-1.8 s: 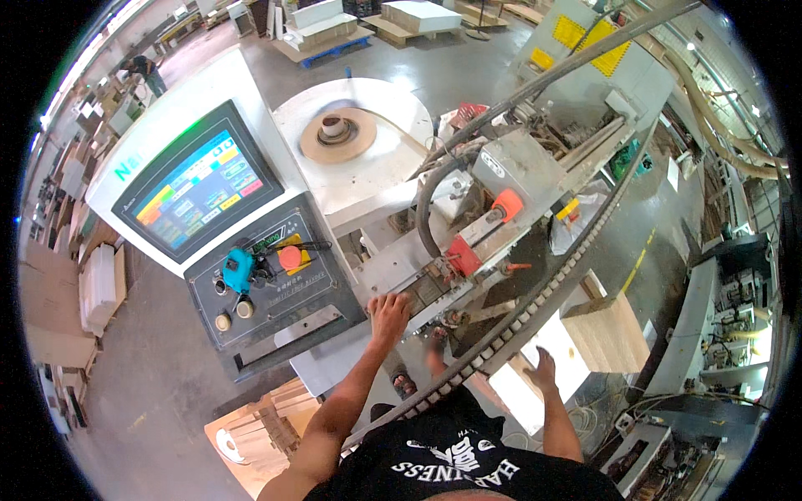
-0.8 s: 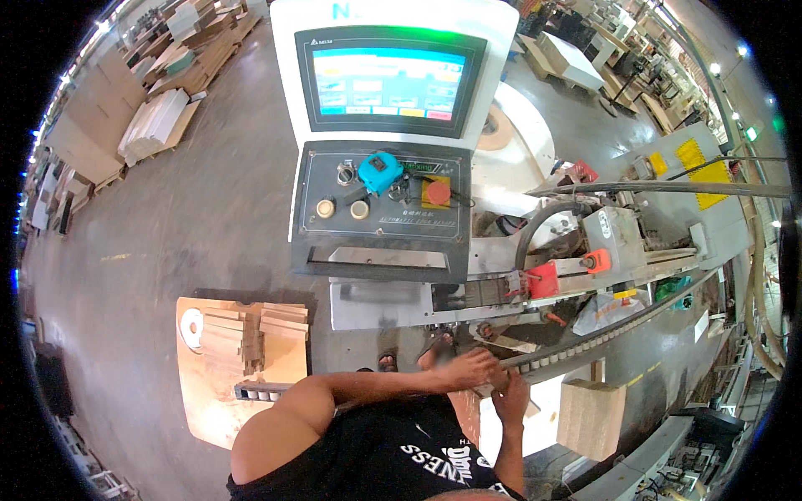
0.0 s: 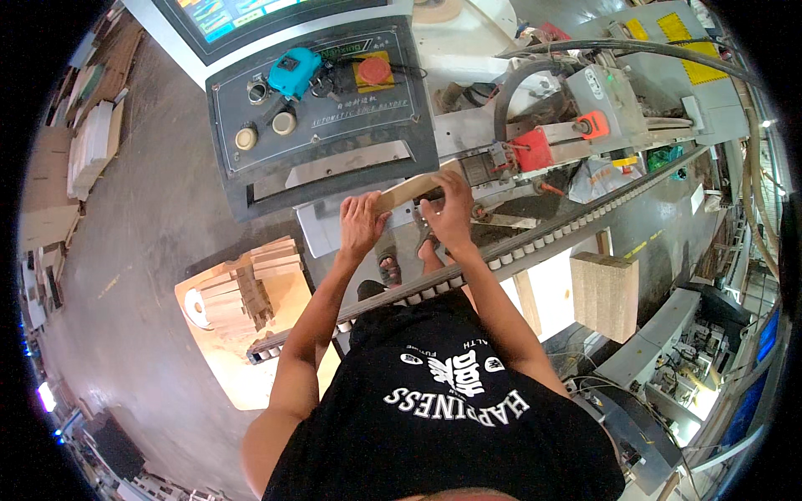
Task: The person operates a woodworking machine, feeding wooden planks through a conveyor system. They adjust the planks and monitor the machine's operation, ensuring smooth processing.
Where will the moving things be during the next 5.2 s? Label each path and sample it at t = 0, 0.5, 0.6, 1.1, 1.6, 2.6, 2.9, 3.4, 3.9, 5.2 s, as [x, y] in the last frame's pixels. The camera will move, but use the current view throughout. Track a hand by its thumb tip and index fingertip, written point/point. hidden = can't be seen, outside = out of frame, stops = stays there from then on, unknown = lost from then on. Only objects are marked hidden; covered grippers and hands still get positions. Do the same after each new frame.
narrow wooden plank: [407, 190] [421, 174] [419, 176] [442, 166] [467, 160] hidden hidden hidden hidden hidden
narrow wooden plank: [510, 296] [510, 296] [510, 296] hidden hidden [519, 270] [439, 219] [413, 178] [423, 171] hidden
left hand: [389, 214]/[380, 192] [374, 203]/[370, 196] [366, 206]/[365, 199] [389, 194]/[398, 180] [444, 174]/[451, 156] [487, 282]/[502, 259] [407, 234]/[406, 210] [376, 199]/[370, 181] [358, 210]/[365, 195] [447, 191]/[450, 184]
right hand: [424, 201]/[436, 178] [420, 188]/[426, 177] [420, 190]/[425, 177] [459, 179]/[456, 171] [494, 230]/[503, 224] [515, 285]/[524, 267] [452, 231]/[461, 207] [418, 194]/[419, 179] [425, 192]/[425, 176] [509, 304]/[530, 293]

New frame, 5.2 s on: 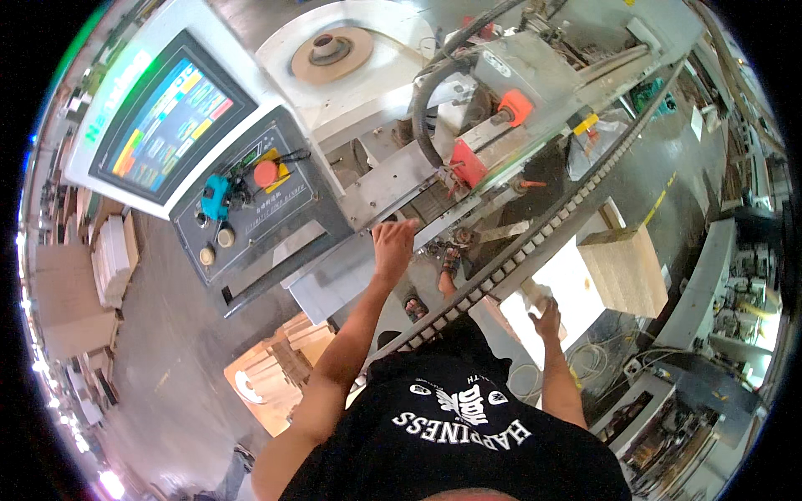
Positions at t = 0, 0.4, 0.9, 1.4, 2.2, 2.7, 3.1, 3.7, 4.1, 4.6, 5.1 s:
narrow wooden plank: [536, 298] [559, 289] [495, 311] [363, 249] [384, 210] [406, 200] [439, 198] hidden hidden hidden hidden
stack of wooden planks: [624, 271] [624, 271] [624, 271] [624, 271] [624, 271] [624, 271] [624, 271] [624, 271] [624, 271] [609, 254] [583, 260]
left hand: [417, 230]/[418, 222] [440, 294]/[445, 286] [468, 309]/[476, 285] [370, 267]/[357, 247] [351, 268]/[358, 253] [383, 238]/[390, 216] [417, 205]/[404, 191] [501, 269]/[498, 253] [560, 222]/[552, 224] [577, 205]/[573, 207] [552, 220]/[548, 211]
right hand: [532, 313]/[551, 295] [557, 304]/[564, 292] [479, 310]/[481, 287] [417, 248]/[421, 237] [416, 228]/[409, 222] [441, 198]/[439, 193] [464, 267]/[460, 258] [578, 333]/[575, 323] [617, 306]/[611, 295] [623, 285]/[612, 276] [606, 299]/[597, 290]

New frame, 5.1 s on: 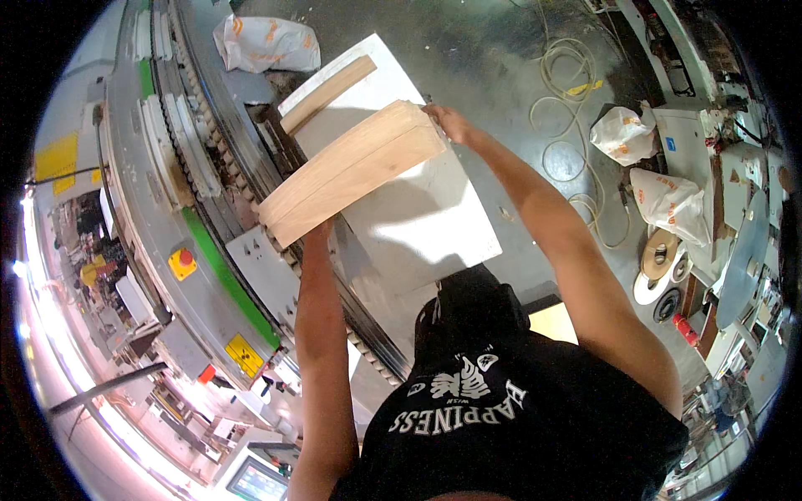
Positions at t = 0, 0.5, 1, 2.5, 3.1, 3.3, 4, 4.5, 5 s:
stack of wooden planks: [353, 172] [398, 230] [425, 240] [423, 231] stops
narrow wooden plank: hidden hidden hidden [408, 313] [332, 379] [320, 377] [309, 364] [292, 350] hidden
left hand: [318, 186]/[315, 177] [342, 234]/[339, 223] [371, 257]/[367, 243] [422, 321]/[400, 303] [341, 376]/[327, 384] [325, 373]/[314, 379] [342, 387]/[330, 380] [312, 363]/[301, 359] [320, 363]/[317, 363]
right hand: [429, 107]/[418, 112] [458, 154]/[443, 161] [486, 193]/[473, 179] [505, 222]/[506, 205] [429, 314]/[418, 307] [358, 361]/[354, 348] [314, 362]/[313, 357] [308, 362]/[304, 352] [412, 334]/[391, 312]

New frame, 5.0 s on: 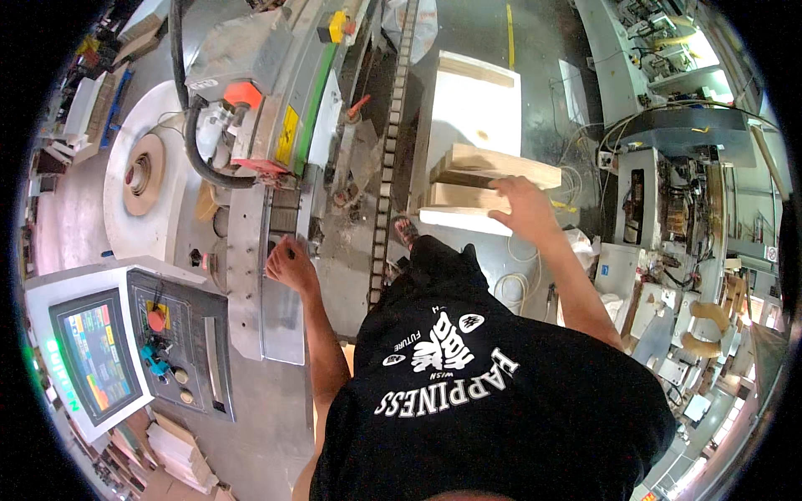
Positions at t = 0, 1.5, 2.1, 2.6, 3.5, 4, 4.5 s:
narrow wooden plank: [476, 198] [273, 251] [277, 229] [277, 203] hidden hidden hidden
narrow wooden plank: hidden hidden hidden hidden [459, 191] [305, 256] [273, 264]
left hand: [292, 240]/[286, 239] [284, 291]/[273, 289] [287, 283]/[275, 274] [281, 223]/[266, 218] [382, 250]/[371, 235] [320, 276]/[297, 271] [283, 279]/[268, 278]
right hand: [491, 216]/[491, 188] [279, 253]/[279, 244] [283, 222]/[283, 211] [313, 250]/[309, 238] [487, 209]/[486, 180] [345, 271]/[326, 256] [279, 256]/[278, 243]

